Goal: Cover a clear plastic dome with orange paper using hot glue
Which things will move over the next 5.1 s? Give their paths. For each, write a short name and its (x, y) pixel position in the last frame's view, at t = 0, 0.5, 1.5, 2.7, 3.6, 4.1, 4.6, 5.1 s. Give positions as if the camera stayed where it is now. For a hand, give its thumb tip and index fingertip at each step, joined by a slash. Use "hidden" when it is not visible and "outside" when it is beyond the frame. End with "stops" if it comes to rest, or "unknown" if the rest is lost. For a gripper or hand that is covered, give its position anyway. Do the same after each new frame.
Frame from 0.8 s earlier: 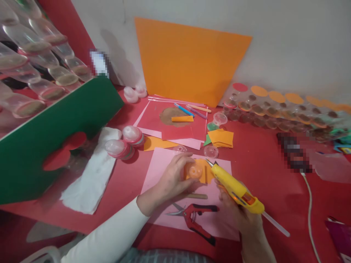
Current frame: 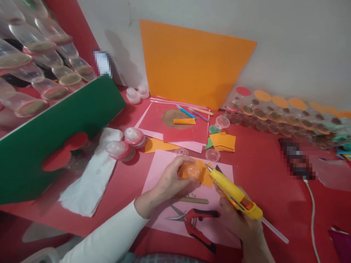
yellow hot glue gun: (234, 194) (233, 197) (224, 200) (224, 199) stops
clear plastic dome with orange paper square: (192, 171) (188, 168) stops
left hand: (195, 179)/(193, 164) (192, 175)/(189, 159) (193, 171)/(190, 159) (192, 171)/(191, 160) (193, 171)/(193, 160) (194, 172)/(192, 160) (194, 173)/(193, 161) (191, 173)/(192, 160)
right hand: (221, 196)/(218, 193) (221, 197)/(218, 193) (213, 197)/(214, 196) (215, 196)/(216, 199) (213, 196)/(217, 201) (213, 196)/(219, 202) (214, 195)/(217, 197) (212, 195)/(213, 194)

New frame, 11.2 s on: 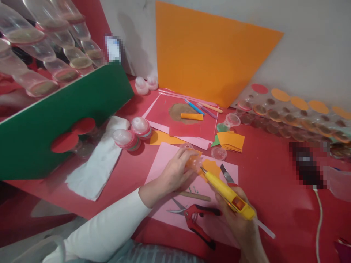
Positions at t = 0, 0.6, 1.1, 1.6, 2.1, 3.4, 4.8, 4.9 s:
yellow hot glue gun: (229, 194) (228, 194) (229, 195) (228, 192) hidden outside (229, 198) (227, 198)
clear plastic dome with orange paper square: (194, 162) (194, 162) (193, 162) (194, 162) (196, 163) (204, 175) (191, 161) (190, 160)
left hand: (196, 167)/(199, 156) (194, 168)/(199, 155) (197, 168)/(199, 156) (194, 168)/(199, 155) (197, 167)/(200, 156) (204, 182)/(211, 171) (199, 171)/(195, 152) (199, 172)/(195, 152)
right hand: (217, 193)/(221, 198) (217, 193)/(221, 200) (218, 193)/(218, 191) (217, 191)/(218, 188) unknown

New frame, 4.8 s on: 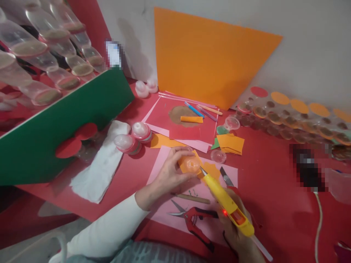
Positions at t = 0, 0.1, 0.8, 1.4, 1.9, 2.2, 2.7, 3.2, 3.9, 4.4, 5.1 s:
right hand: (220, 204)/(214, 191) (218, 205)/(212, 193) (216, 204)/(216, 195) (216, 204)/(215, 200) (217, 203)/(216, 200) (218, 202)/(218, 201) (219, 202)/(217, 199) stops

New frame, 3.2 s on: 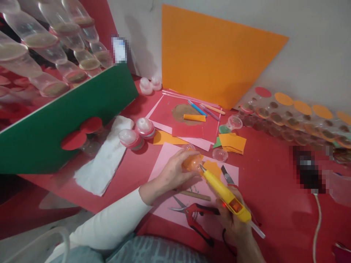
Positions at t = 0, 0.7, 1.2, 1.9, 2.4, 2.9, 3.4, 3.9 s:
left hand: (202, 172)/(200, 154) (202, 173)/(200, 155) (200, 171)/(200, 154) (199, 171)/(195, 151) (197, 171)/(201, 155) (200, 172)/(201, 157) (196, 168)/(200, 154) (198, 169)/(201, 156)

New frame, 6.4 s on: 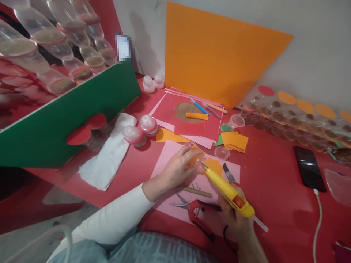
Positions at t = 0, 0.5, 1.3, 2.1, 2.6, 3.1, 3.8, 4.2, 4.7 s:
yellow hot glue gun: (229, 191) (228, 192) (231, 191) (228, 190) (227, 192) (230, 191) (230, 191) (233, 190) (296, 207)
clear plastic dome with orange paper square: (196, 159) (196, 158) (197, 158) (195, 157) (195, 158) (196, 160) (195, 158) (194, 155) (180, 140)
left hand: (200, 164)/(204, 155) (199, 164)/(203, 153) (198, 164)/(204, 153) (197, 163)/(200, 149) (198, 165)/(201, 151) (199, 167)/(204, 154) (195, 165)/(201, 150) (196, 162)/(198, 148) (186, 145)/(180, 130)
right hand: (222, 194)/(220, 195) (220, 194)/(219, 197) (224, 193)/(222, 194) (221, 194)/(220, 195) (220, 195)/(219, 197) (222, 194)/(220, 194) (223, 193)/(221, 194) (224, 192)/(221, 189) (278, 205)/(280, 211)

